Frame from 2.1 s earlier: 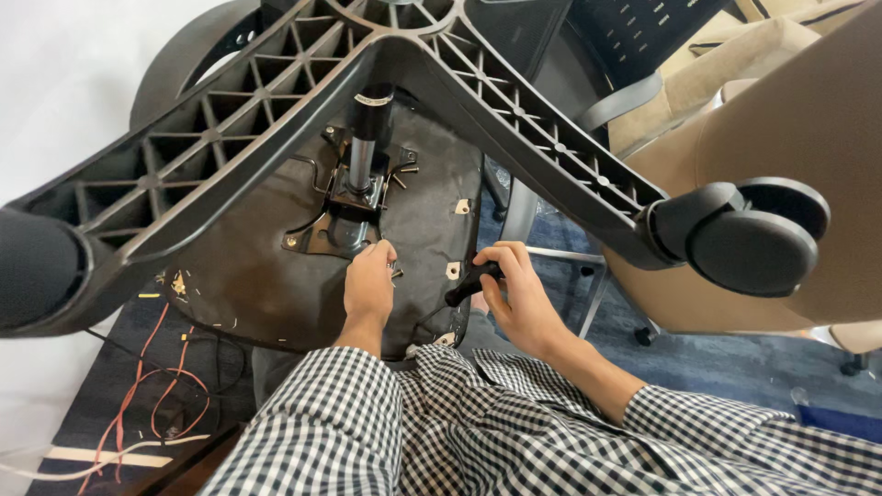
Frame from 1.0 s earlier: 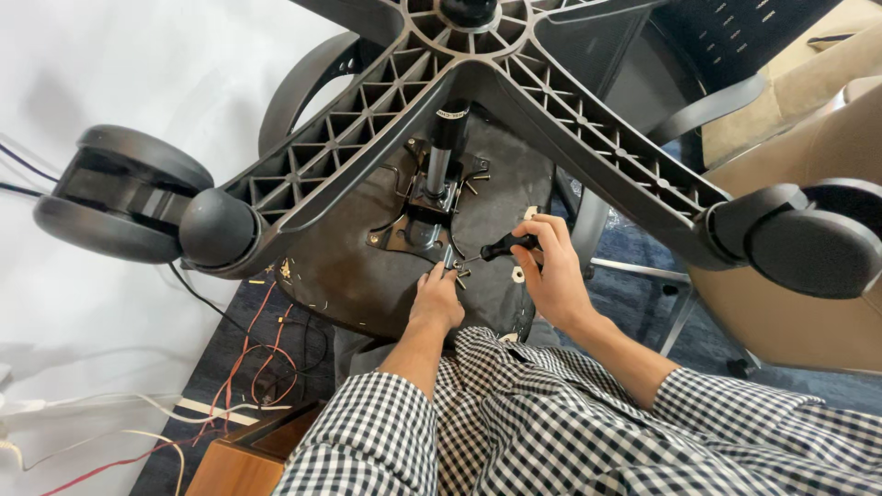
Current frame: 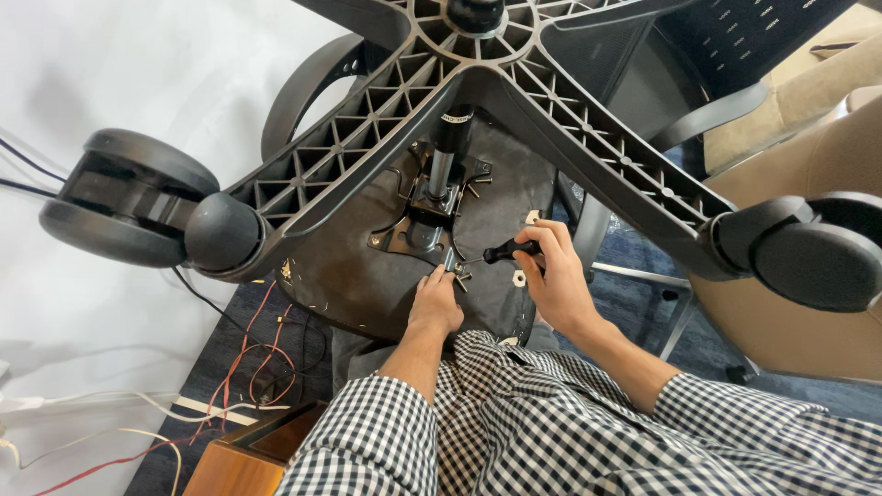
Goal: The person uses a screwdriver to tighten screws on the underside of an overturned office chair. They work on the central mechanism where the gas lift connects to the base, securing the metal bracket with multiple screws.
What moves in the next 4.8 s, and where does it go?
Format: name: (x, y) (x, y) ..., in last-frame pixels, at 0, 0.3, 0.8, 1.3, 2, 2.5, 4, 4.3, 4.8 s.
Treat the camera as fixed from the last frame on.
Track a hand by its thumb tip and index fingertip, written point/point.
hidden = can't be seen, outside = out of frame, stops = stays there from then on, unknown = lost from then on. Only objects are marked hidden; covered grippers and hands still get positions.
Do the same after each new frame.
black-handled screwdriver: (502, 252) (501, 252) (504, 255) (496, 251) (484, 240) (489, 249) (488, 259) (479, 252) (473, 259)
left hand: (453, 308)/(449, 273) (454, 313)/(453, 270) (451, 313)/(455, 267) (457, 296)/(454, 270) (487, 249)/(485, 229) (484, 264)/(483, 231) (481, 276)/(484, 249) (482, 272)/(478, 242) (478, 274)/(472, 245)
right hand: (516, 256)/(520, 240) (516, 257)/(521, 239) (519, 262)/(524, 245) (500, 257)/(508, 236) (475, 253)/(492, 221) (493, 263)/(491, 233) (483, 277)/(499, 243) (486, 270)/(494, 238) (479, 280)/(484, 238)

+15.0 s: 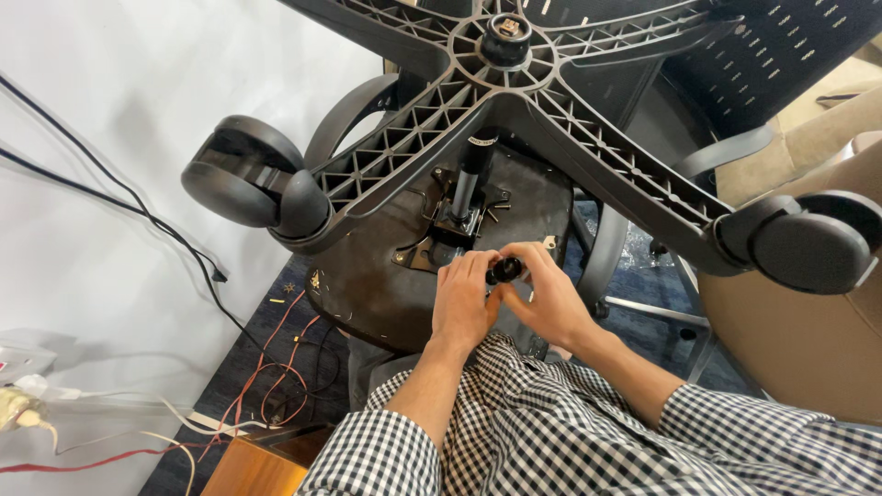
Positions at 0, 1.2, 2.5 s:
right hand: (502, 289)/(504, 254) (502, 284)/(514, 254) (520, 283)/(515, 253)

